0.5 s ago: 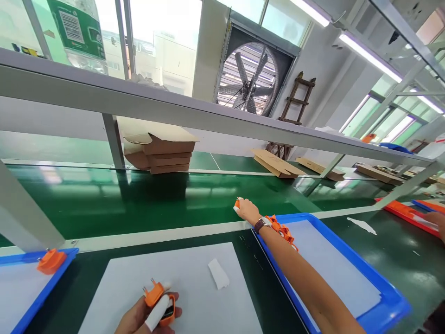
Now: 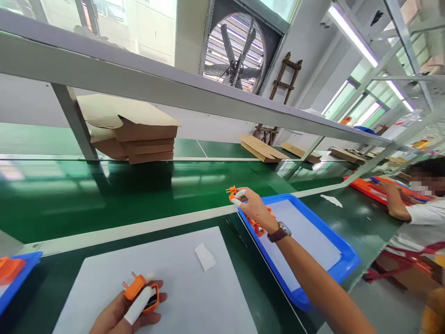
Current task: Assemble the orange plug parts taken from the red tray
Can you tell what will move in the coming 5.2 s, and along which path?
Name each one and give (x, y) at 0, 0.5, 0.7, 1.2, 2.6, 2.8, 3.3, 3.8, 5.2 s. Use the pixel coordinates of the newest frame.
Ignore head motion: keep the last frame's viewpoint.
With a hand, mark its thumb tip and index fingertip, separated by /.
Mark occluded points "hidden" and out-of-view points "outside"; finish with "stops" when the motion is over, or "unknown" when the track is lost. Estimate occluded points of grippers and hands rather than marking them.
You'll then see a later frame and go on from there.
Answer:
orange plug: hidden (148, 291) (154, 294) (158, 305) (165, 296) (169, 290) (167, 293) (167, 292) outside
orange plug: (234, 194) (276, 243) (276, 244) (274, 247) (274, 247) (274, 247) (274, 247) (274, 247) hidden
right hand: (235, 199)/(236, 200) (277, 247)/(277, 249) (270, 247)/(260, 236) (161, 324)/(152, 293) (173, 302)/(169, 293) (175, 296)/(172, 285) (175, 300)/(168, 295) (169, 299)/(168, 294) (168, 311)/(160, 302)

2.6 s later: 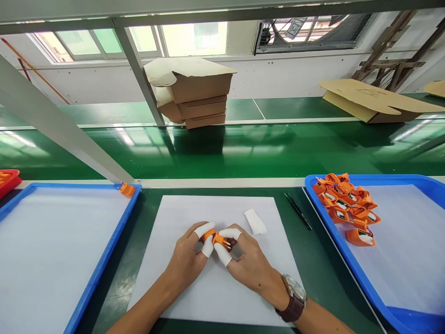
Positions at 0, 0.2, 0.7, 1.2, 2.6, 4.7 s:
orange plug: (215, 238) (218, 235) (217, 238) (216, 237) (106, 216) (120, 200)
orange plug: (359, 237) (359, 237) (359, 237) (359, 237) hidden (294, 218)
left hand: (208, 238)/(216, 225) (211, 244)/(216, 220) (212, 242)/(217, 227) (212, 242)/(218, 229) (112, 218)/(111, 208) unknown
right hand: (222, 245)/(219, 237) (223, 241)/(221, 232) (223, 243)/(218, 238) (219, 241)/(217, 237) (217, 249)/(211, 240) (293, 231)/(295, 202)

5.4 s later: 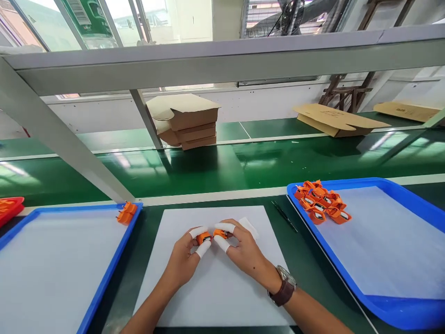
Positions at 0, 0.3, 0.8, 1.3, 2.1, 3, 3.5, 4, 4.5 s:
orange plug: (212, 236) (206, 239) (205, 240) (205, 240) (210, 235) (211, 237) (206, 233) (181, 227) (112, 234)
left hand: (207, 242)/(209, 229) (203, 240)/(205, 229) (202, 245)/(209, 233) (204, 244)/(207, 233) (205, 247)/(210, 231) (205, 246)/(211, 237) (205, 244)/(207, 229) (182, 235)/(175, 216) (114, 241)/(106, 226)
right hand: (219, 238)/(213, 228) (214, 248)/(210, 236) (213, 252)/(206, 241) (211, 250)/(208, 240) (216, 240)/(215, 232) (216, 245)/(212, 240) (223, 228)/(217, 236) (220, 239)/(217, 244) (215, 244)/(210, 244)

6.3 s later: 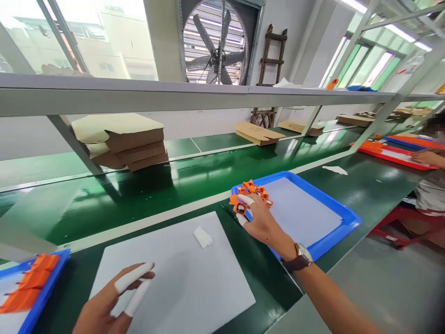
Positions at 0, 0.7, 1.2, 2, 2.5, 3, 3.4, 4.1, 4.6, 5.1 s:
orange plug: (238, 204) (156, 274) (161, 269) (164, 265) (163, 265) (162, 268) (161, 267) (159, 263) (163, 267) (164, 269)
right hand: (242, 213)/(236, 197) (167, 278)/(152, 265) (168, 274)/(163, 267) (172, 269)/(166, 264) (169, 271)/(166, 265) (171, 271)/(164, 267) (171, 270)/(162, 267) (169, 257)/(165, 263) (171, 270)/(161, 263) (172, 269)/(164, 265)

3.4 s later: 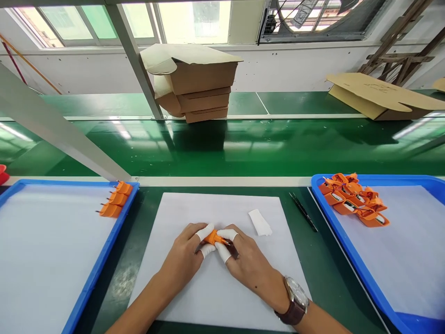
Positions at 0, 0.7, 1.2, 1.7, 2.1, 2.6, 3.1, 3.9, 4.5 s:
orange plug: (213, 238) (212, 232) (217, 240) (216, 241) (216, 241) (219, 240) (219, 242) (202, 233) (74, 242)
left hand: (209, 242)/(216, 225) (209, 240)/(214, 222) (213, 245)/(217, 229) (212, 246)/(215, 232) (212, 247)/(216, 233) (211, 245)/(218, 234) (212, 246)/(220, 231) (204, 239)/(205, 217) (92, 241)/(83, 220)
right hand: (224, 245)/(215, 238) (225, 234)/(219, 236) (224, 245)/(215, 235) (224, 245)/(217, 237) (225, 247)/(220, 243) (221, 243)/(219, 238) (222, 242)/(221, 240) (231, 231)/(226, 242) (220, 249)/(212, 237)

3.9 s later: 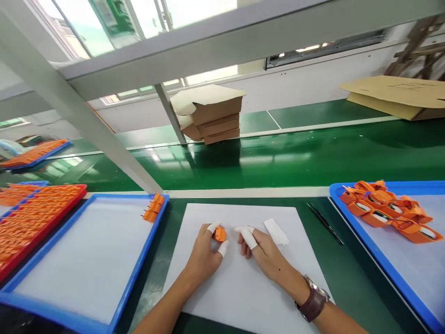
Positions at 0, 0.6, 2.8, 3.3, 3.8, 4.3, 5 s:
orange plug: (220, 234) (132, 233) hidden (144, 226) stops
orange plug: (419, 232) hidden (436, 226) (320, 236) (248, 244) stops
left hand: (222, 241)/(222, 220) (139, 237)/(133, 221) unknown
right hand: (244, 233)/(241, 244) (236, 248)/(228, 239) (434, 235)/(441, 212) (342, 259)/(335, 220) (255, 259)/(249, 233) (257, 258)/(250, 229) (266, 252)/(255, 236)

